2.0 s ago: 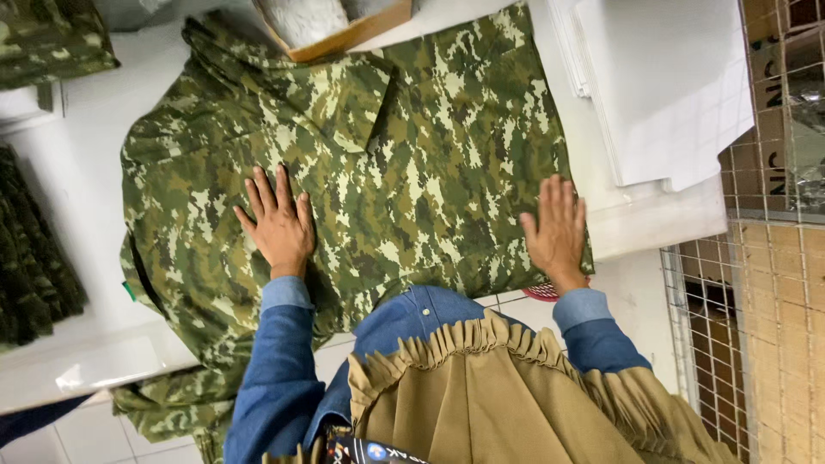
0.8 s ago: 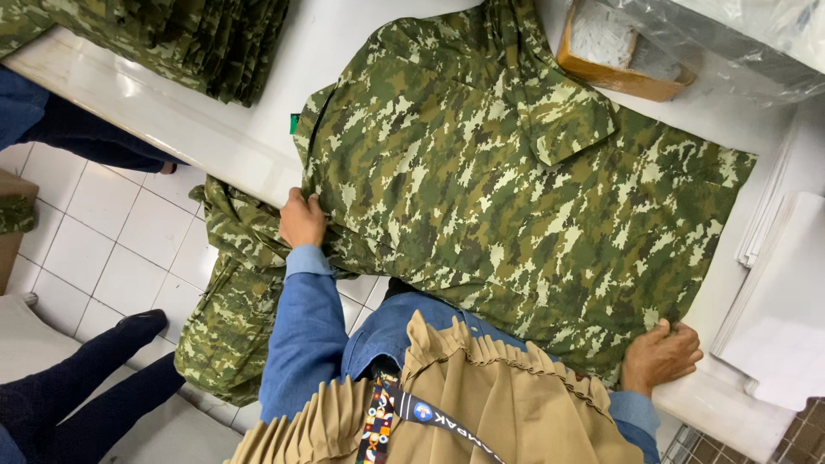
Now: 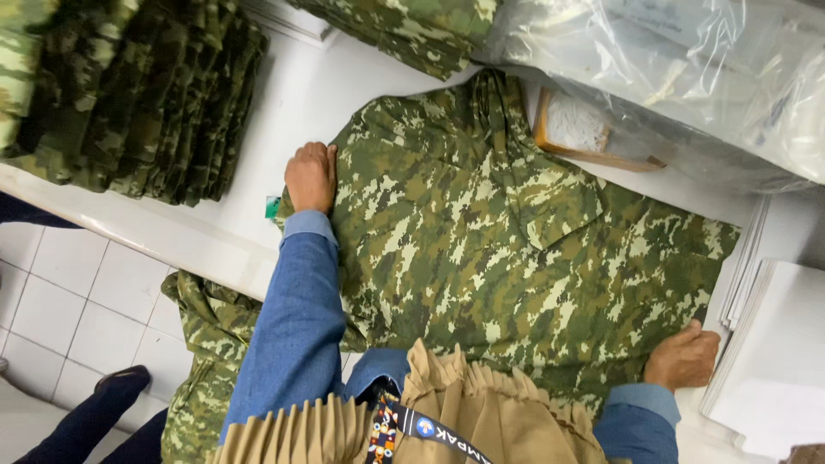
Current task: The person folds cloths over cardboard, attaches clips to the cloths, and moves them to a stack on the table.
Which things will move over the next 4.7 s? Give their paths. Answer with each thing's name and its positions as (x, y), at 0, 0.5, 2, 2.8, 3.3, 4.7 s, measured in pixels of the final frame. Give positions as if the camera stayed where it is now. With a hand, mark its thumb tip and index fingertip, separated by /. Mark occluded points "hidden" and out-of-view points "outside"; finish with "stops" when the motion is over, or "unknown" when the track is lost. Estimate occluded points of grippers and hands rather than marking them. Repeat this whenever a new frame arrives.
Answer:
green camouflage shirt: (509, 245) (534, 276) (474, 263) stops
white cardboard sheet: (773, 361) (773, 361) (732, 297) (443, 236) (421, 215) (393, 232)
left hand: (336, 148)/(326, 157) (396, 167)/(390, 133) (603, 429)/(608, 384) (274, 235)/(280, 220) (282, 258)/(277, 244) (383, 242)/(372, 208)
right hand: (705, 322)/(701, 340) (667, 321)/(704, 313) (698, 353)/(766, 303) (504, 269)/(517, 246) (465, 227)/(479, 216) (461, 285)/(463, 283)

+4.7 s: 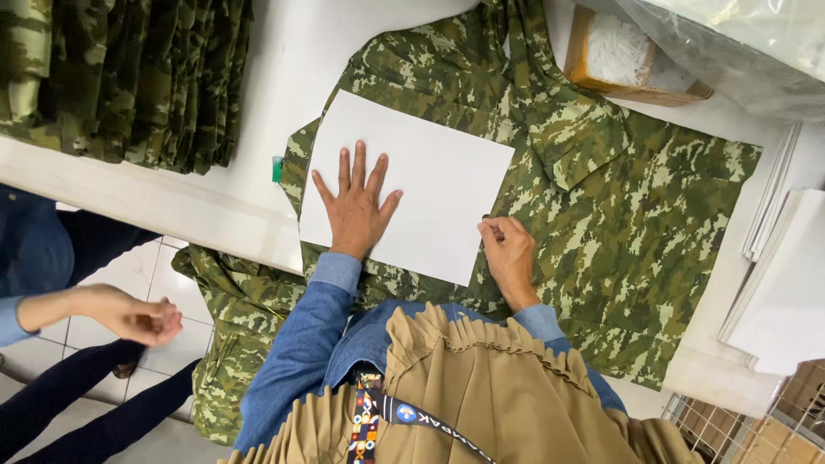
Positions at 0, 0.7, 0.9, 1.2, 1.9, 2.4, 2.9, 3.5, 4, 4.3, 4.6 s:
green camouflage shirt: (535, 206) (535, 206) (535, 206) (535, 206) (502, 223) (488, 228) (483, 226) (495, 224) (491, 226) (513, 234) (535, 244)
white cardboard sheet: (406, 187) (328, 199) stops
left hand: (402, 196)/(386, 162) (406, 197)/(384, 163) (405, 198)/(385, 164) (405, 197)/(385, 162) (397, 196)/(379, 162) (396, 194)/(379, 161) (375, 182)/(376, 173) (364, 185)/(358, 200) (357, 186)/(355, 189) (489, 205)/(464, 158) (472, 198)/(457, 157)
right hand: (484, 234)/(485, 231) (477, 251)/(483, 230) (476, 253)/(481, 231) (515, 159)/(544, 132) (461, 216)/(486, 185) (450, 151)/(478, 129) (402, 256)/(417, 256) (341, 134)/(323, 103) (384, 285)/(381, 251) (399, 267)/(396, 241) (662, 177)/(663, 140)

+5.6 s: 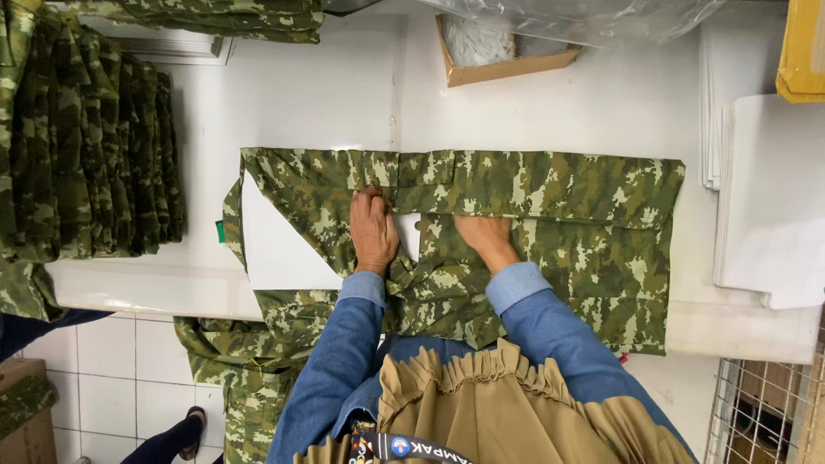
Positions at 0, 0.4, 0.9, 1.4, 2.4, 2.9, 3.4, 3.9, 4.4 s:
green camouflage shirt: (451, 245) (458, 243) (454, 244) (437, 247) (444, 255) (445, 247) (437, 252) (425, 258) (424, 255)
left hand: (385, 212)/(388, 214) (393, 210)/(383, 226) (386, 213)/(380, 232) (362, 251)/(354, 218) (353, 292)/(356, 269) (347, 252)/(344, 261) (332, 261)/(328, 265) (333, 266)/(331, 270) (362, 360)/(352, 350)
right hand: (453, 217)/(466, 239) (640, 224)/(634, 239) (436, 192)/(446, 154) (417, 223)/(421, 179) (534, 306)/(570, 301) (562, 226)/(580, 227) (354, 225)/(354, 179) (257, 227)/(246, 194) (355, 321)/(351, 284)

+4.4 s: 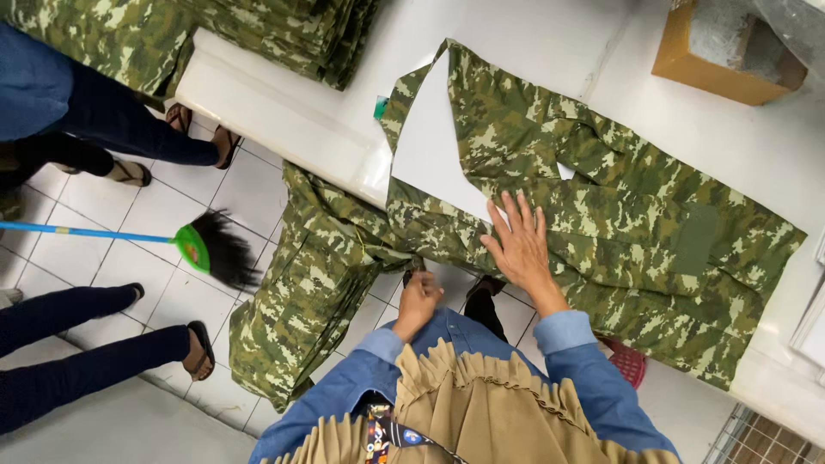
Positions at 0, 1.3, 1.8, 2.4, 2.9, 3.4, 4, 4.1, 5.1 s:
green camouflage shirt: (574, 213) (590, 210) (575, 190) (571, 195) (572, 188) (589, 188) (566, 196) (575, 193) (580, 191)
left hand: (449, 290)/(436, 278) (477, 294)/(495, 257) (416, 190)/(414, 171) (414, 158)/(413, 157) (485, 261)/(477, 256) (570, 209)/(610, 181) (549, 204)/(548, 202) (549, 200)/(547, 198) (549, 193)/(542, 193)
right hand: (481, 245)/(488, 211) (525, 263)/(515, 238) (544, 220)/(546, 230) (575, 210)/(576, 210) (577, 199)/(579, 204) (560, 200)/(561, 198) (701, 354)/(703, 339) (731, 341)/(740, 331) (681, 222)/(677, 226)

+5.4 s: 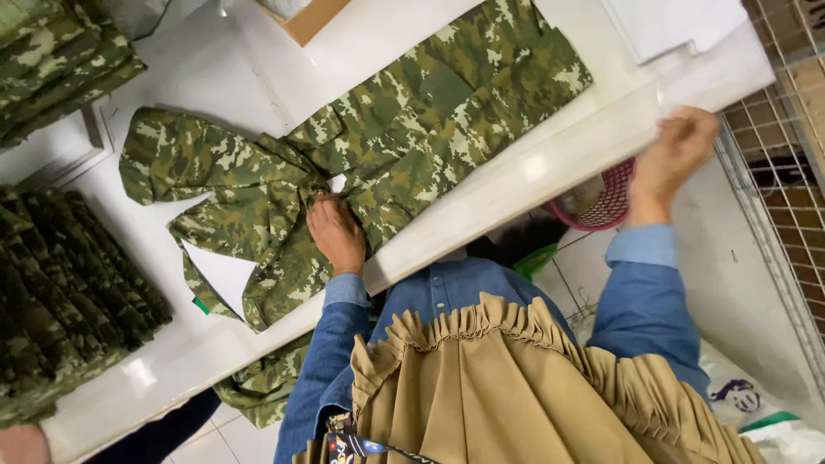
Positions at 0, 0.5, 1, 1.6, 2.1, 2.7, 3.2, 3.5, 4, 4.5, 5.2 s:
green camouflage shirt: (374, 168) (374, 168) (372, 168) (379, 182) (363, 181) (367, 161) (380, 167) (363, 168) (347, 163) (341, 168) (362, 176)
left hand: (344, 209)/(340, 210) (345, 209)/(341, 212) (346, 220)/(330, 214) (344, 219)/(306, 207) (274, 287)/(257, 283) (250, 279)/(257, 283) (267, 292)/(258, 294) (256, 289)/(253, 295) (250, 241)/(251, 248) (258, 257)/(256, 262) (272, 266)/(269, 272)
right hand: (683, 123)/(680, 121) (494, 161)/(516, 125) (510, 104)/(530, 67) (517, 48)/(525, 34) (223, 141)/(231, 142) (272, 171)/(243, 154) (250, 234)/(249, 228) (258, 273)/(253, 256) (253, 260)/(253, 253) (259, 251)/(246, 238) outside

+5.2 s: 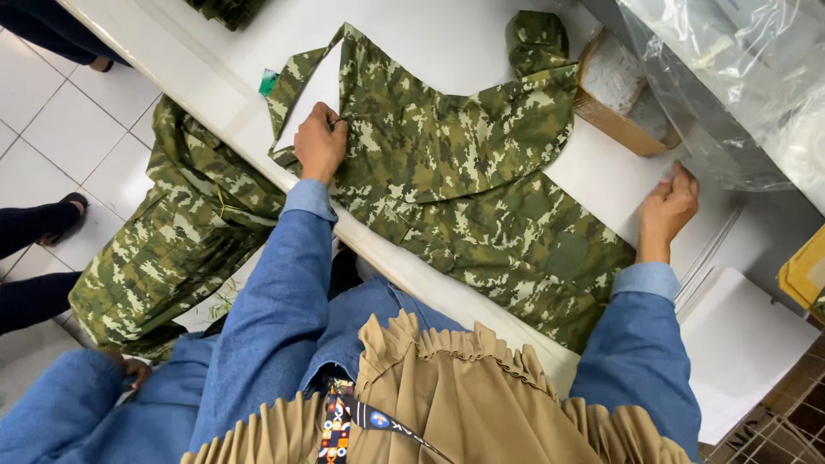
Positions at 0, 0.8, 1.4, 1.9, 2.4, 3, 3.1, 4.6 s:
green camouflage shirt: (451, 187) (451, 185) (431, 187) (425, 175) (411, 168) (408, 168) (404, 171) (471, 181)
small clear plastic clip: hidden hidden (435, 164) (364, 140) (344, 132) (334, 121) (332, 122) (356, 104)
left hand: (340, 130)/(333, 130) (347, 130)/(344, 128) (352, 133)/(347, 125) (346, 136)/(339, 128) (345, 137)/(340, 130) (345, 137)/(338, 126) (346, 137)/(338, 125) (450, 235)/(445, 212)
right hand: (669, 181)/(678, 155) (656, 169)/(657, 155) (448, 167)/(446, 161) (375, 155)/(372, 150) (352, 140)/(351, 139) (343, 119)/(340, 119) (343, 118)/(340, 122) (555, 172)/(561, 150)

